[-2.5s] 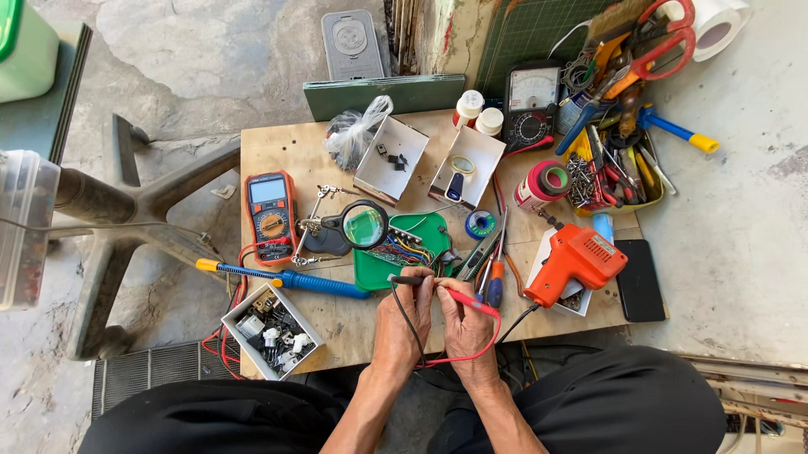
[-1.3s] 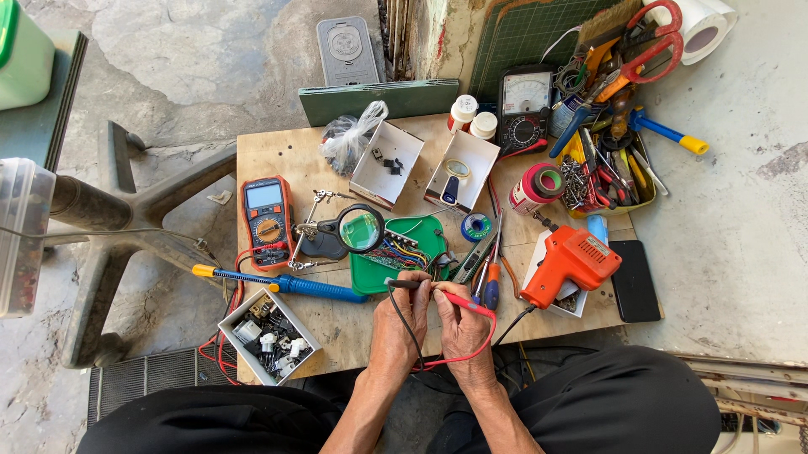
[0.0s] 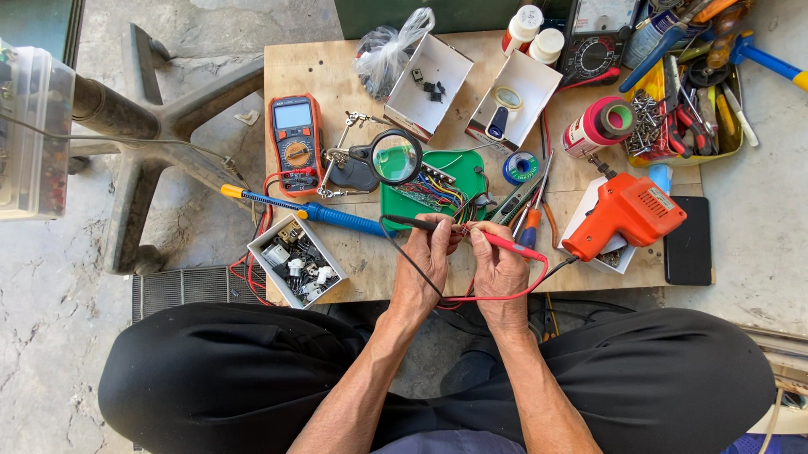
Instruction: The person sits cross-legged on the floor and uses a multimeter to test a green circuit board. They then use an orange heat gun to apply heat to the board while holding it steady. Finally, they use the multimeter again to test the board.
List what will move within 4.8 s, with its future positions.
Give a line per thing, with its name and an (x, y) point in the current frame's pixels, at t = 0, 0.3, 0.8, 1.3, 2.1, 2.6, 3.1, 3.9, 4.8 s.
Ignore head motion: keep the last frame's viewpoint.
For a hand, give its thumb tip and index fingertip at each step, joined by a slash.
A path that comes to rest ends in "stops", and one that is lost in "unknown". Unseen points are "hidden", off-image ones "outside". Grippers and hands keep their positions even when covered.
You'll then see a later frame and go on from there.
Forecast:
black multimeter probe: (414, 223) (413, 222) (426, 226) (432, 227) (422, 227) (430, 226) (431, 228) (438, 227) (439, 229)
red multimeter probe: (502, 242) (504, 243) (505, 244) (504, 244) (506, 244) (505, 243) (505, 243) (515, 249) (516, 224)
left hand: (446, 222)/(452, 224) (445, 221)/(452, 223) (453, 224)/(456, 219) (457, 225)/(459, 221) (453, 225)/(457, 224) (457, 228)/(461, 222) (458, 228)/(462, 223) (449, 237)/(463, 245) (455, 239)/(465, 235)
right hand: (478, 229)/(472, 226) (477, 228)/(472, 226) (477, 229)/(471, 225) (476, 227)/(469, 224) (477, 229)/(472, 228) (475, 225)/(471, 223) (477, 227)/(472, 224) (493, 236)/(485, 234) (490, 240)/(484, 239)

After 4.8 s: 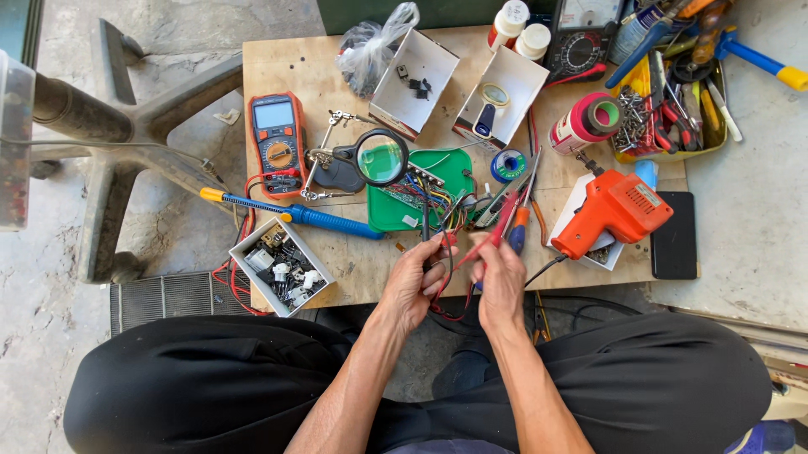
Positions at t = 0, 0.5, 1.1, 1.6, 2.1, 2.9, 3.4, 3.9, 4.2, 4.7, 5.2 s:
black multimeter probe: (425, 230) (383, 244) (343, 255) stops
red multimeter probe: (504, 222) (490, 218) (403, 271) stops
green circuit board with wires: (418, 194) (418, 194) (418, 194) (417, 198) (426, 198) (420, 199) (419, 199) (412, 202) (408, 210) stops
left hand: (442, 239)/(452, 235) (402, 249)/(410, 250) (332, 252)/(312, 221) (399, 203)/(381, 186) (397, 198)/(388, 201) (399, 206)/(390, 189) (398, 208)/(384, 193) (390, 210)/(387, 201) (393, 230)/(393, 218) (393, 234)/(393, 222) (382, 222)/(391, 228)
right hand: (478, 239)/(472, 238) (462, 227)/(460, 230) (433, 274)/(424, 266) (452, 224)/(461, 219) (482, 232)/(487, 216) (467, 217)/(471, 206) (446, 200)/(447, 190) (414, 211)/(415, 195) (406, 226)/(403, 213) (408, 234)/(406, 225) (407, 236)/(406, 229)

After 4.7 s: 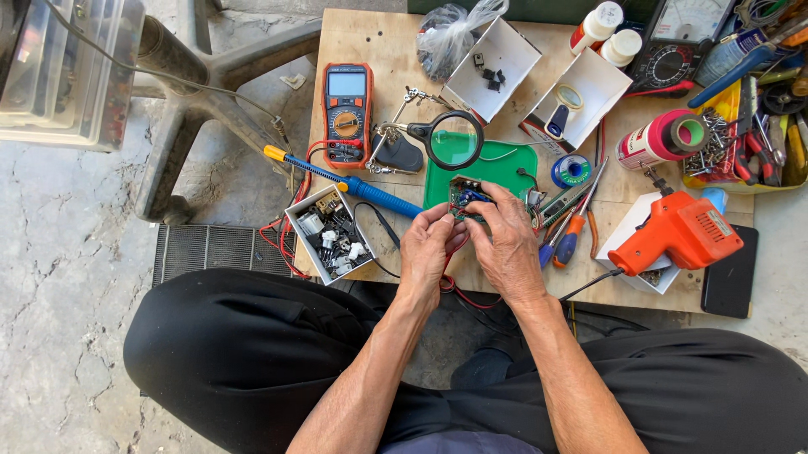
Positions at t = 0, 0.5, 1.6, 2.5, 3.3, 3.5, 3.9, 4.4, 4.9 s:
left hand: (450, 218)/(449, 206) (442, 204)/(447, 212) (452, 208)/(448, 203) (463, 210)/(460, 196) (470, 214)/(466, 198) (467, 213)/(464, 198) (464, 215)/(460, 200) (455, 216)/(454, 201) (455, 215)/(454, 202)
right hand: (468, 219)/(469, 210) (466, 221)/(467, 214) (464, 220)/(464, 208) (470, 209)/(475, 200) (479, 205)/(476, 203) (478, 204)/(475, 202) (481, 202)/(477, 200) (486, 204)/(475, 199) (495, 224)/(495, 179)

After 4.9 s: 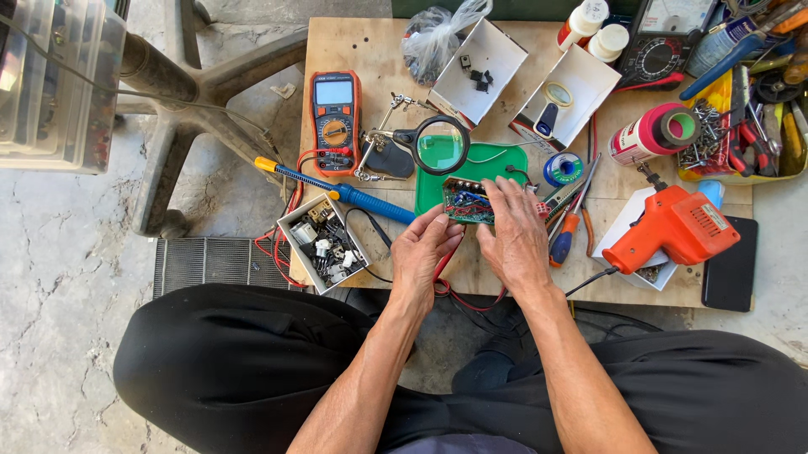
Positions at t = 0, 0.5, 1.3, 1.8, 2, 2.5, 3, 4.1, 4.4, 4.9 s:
green circuit board with wires: (468, 202) (516, 217) (506, 251) (499, 254) (469, 249) (466, 248) (477, 260) (491, 274) (488, 276) (495, 265)
left hand: (445, 219)/(444, 207) (459, 209)/(456, 200) (503, 239)/(502, 237) (498, 248)/(493, 237) (464, 245)/(461, 237) (466, 242)/(458, 231) (478, 243)/(478, 237) (478, 244)/(487, 237) (482, 244)/(491, 245) (505, 258)/(491, 225)
right hand: (486, 226)/(484, 181) (523, 236)/(521, 201) (585, 252)/(581, 226) (677, 213)/(684, 170) (551, 230)/(550, 203) (510, 270)/(506, 245) (502, 250)/(500, 237) (510, 252)/(509, 235) (509, 255)/(509, 241) (517, 256)/(520, 244)

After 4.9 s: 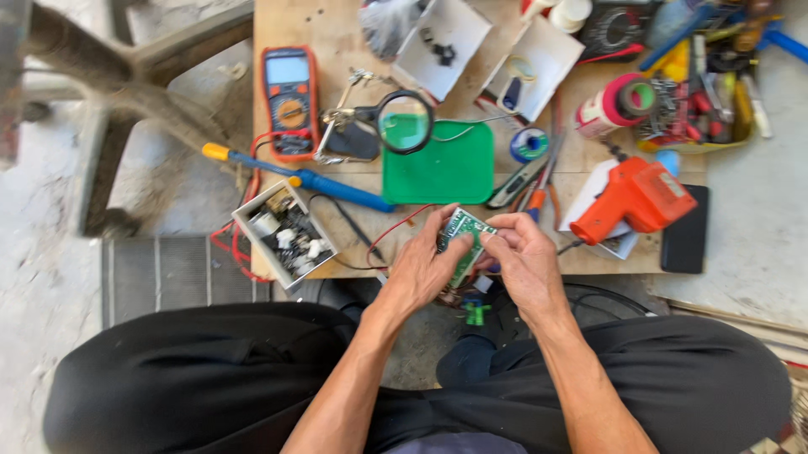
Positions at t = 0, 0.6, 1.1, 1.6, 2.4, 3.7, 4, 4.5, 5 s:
green circuit board with wires: (463, 247) (459, 175) (440, 165) (441, 161) (428, 170) (414, 180) (410, 177) stops
orange soldering gun: (638, 199) (638, 199) (638, 199) (638, 199) (679, 229) (663, 270) (653, 271) (647, 272) (654, 281)
left hand: (473, 239)/(458, 206) (454, 205)/(460, 147) (450, 193)/(425, 142) (442, 195)/(415, 151) (442, 202)/(411, 158) (436, 213)/(399, 175) (434, 209)/(397, 173) (439, 207)/(404, 165) (439, 205)/(404, 164)
right hand: (484, 236)/(487, 224) (530, 225)/(533, 207) (807, 251)/(785, 261) (741, 296)/(711, 281) (621, 229)/(615, 226) (613, 280)/(610, 283) (604, 283)/(606, 291) (599, 284)/(600, 290) (601, 291)/(608, 297)

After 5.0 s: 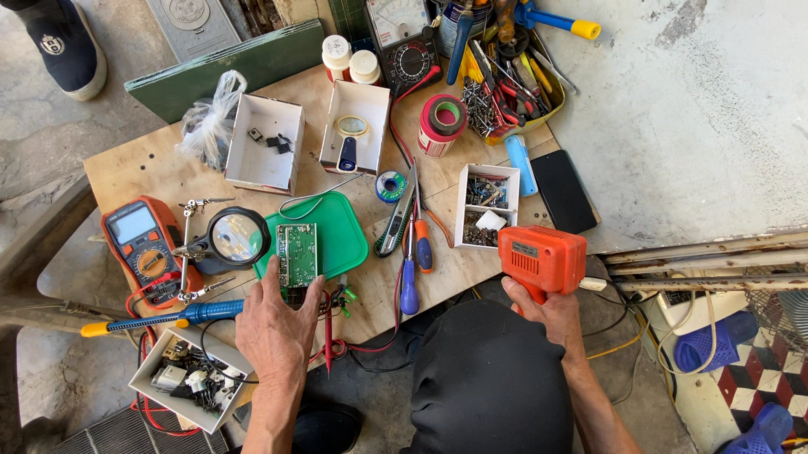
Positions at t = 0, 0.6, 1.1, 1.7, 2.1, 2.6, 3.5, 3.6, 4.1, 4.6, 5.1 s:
orange soldering gun: (542, 259) (570, 254) (620, 242) (534, 188) (605, 168) (627, 128) (616, 134) (617, 135) (581, 143) (552, 195) (546, 212)
green and silver utility knife: (394, 223) (394, 223) (394, 223) (394, 223) (394, 223) (394, 223) (394, 223) (394, 223) (411, 179) (406, 215) (400, 259)
left hand: (320, 282)/(271, 259) (327, 282)/(270, 259) (314, 281)/(268, 268) (27, 406)/(28, 380) (362, 292)/(357, 267) (382, 204)/(390, 193) (390, 206)/(390, 201) (387, 205)/(391, 204) (419, 190)/(409, 206) (416, 201)/(421, 204) (369, 260)/(363, 250)
right hand: (507, 286)/(517, 288) (522, 268)/(569, 243) (645, 205)/(617, 161) (549, 157)/(524, 135) (587, 133)/(609, 101) (578, 129)/(597, 100) (556, 143)/(566, 123) (555, 143)/(567, 123) (543, 146)/(552, 128) (542, 155)/(541, 133) (535, 170)/(535, 146)

